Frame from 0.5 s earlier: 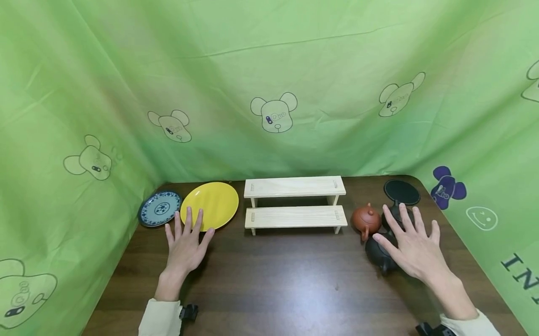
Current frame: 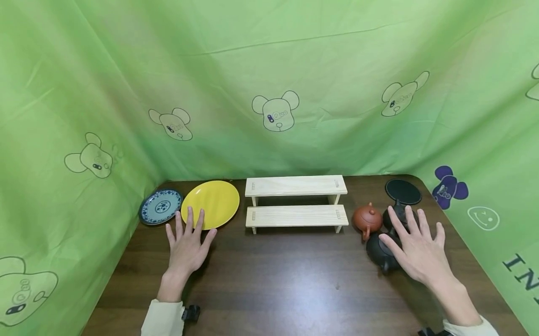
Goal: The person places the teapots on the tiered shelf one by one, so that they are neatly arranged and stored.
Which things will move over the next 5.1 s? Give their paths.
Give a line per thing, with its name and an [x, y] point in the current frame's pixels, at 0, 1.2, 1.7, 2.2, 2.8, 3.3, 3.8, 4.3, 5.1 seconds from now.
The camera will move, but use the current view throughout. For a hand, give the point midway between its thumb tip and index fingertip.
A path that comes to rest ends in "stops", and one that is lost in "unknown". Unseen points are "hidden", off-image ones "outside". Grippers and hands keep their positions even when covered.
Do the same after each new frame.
left hand: [210, 222] [243, 222] [250, 222] stops
right hand: [392, 222] [430, 241] [441, 254] [450, 261] [456, 268] [453, 272] [446, 269] [442, 270] [447, 268]

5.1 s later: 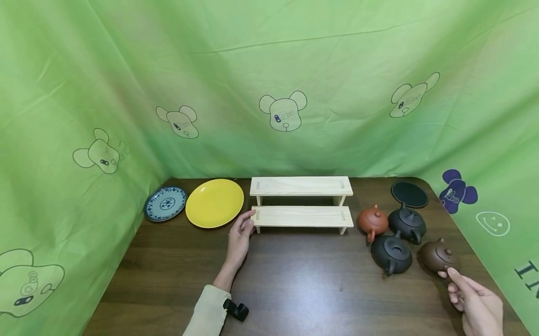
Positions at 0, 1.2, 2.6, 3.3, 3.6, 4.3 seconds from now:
brown clay teapot: [438, 258] [448, 253] [425, 235] [404, 226] [390, 222] [364, 214]
right hand: [455, 273] [461, 271] [438, 252] [413, 242] [403, 237] [375, 230]

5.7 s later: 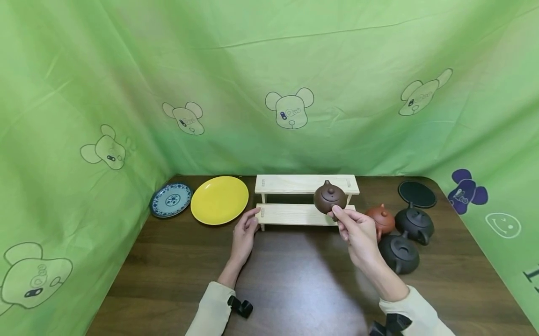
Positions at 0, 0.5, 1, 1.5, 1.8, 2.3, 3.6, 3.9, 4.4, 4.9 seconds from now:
brown clay teapot: [330, 199] [319, 192] [308, 188] [299, 186] [294, 183] [288, 182] [281, 178] stops
right hand: [338, 212] [327, 204] [315, 199] [304, 196] [298, 194] [292, 192] [281, 186] stops

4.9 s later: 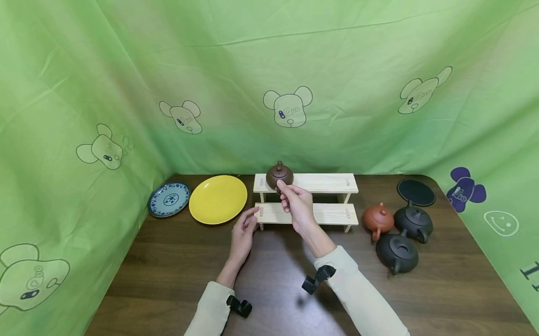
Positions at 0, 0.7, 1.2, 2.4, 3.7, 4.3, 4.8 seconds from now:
right hand: [283, 187] [289, 188] [292, 193] [324, 212] [379, 229] [405, 226] [423, 225]

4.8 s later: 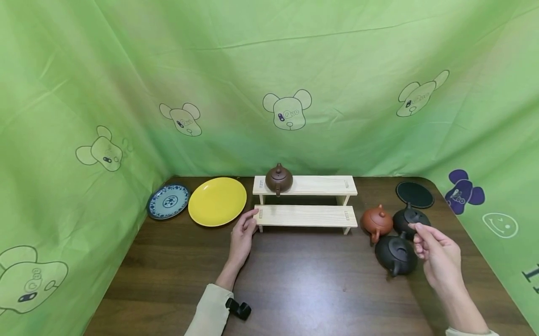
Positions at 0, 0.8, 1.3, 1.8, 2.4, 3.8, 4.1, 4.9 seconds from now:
black teapot with knobbed lid: [409, 221] [409, 221] [409, 221] [411, 223] [411, 223] [425, 221] [431, 220] [436, 213]
right hand: [421, 226] [435, 232] [437, 238] [427, 240] [424, 240] [438, 235] [443, 233] [450, 226]

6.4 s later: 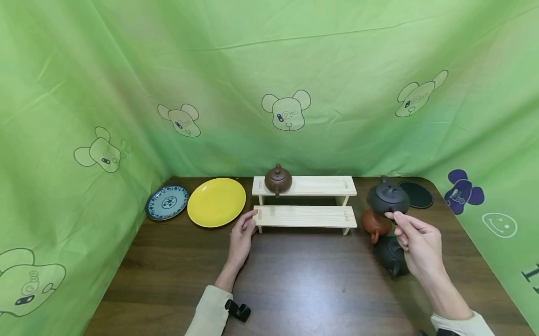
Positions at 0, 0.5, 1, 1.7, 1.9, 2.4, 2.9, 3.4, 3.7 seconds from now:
black teapot with knobbed lid: [388, 199] [373, 196] [359, 192] [343, 186] [340, 185] [334, 183] [332, 181] stops
right hand: [398, 215] [382, 210] [369, 205] [352, 198] [349, 196] [343, 194] [339, 191] stops

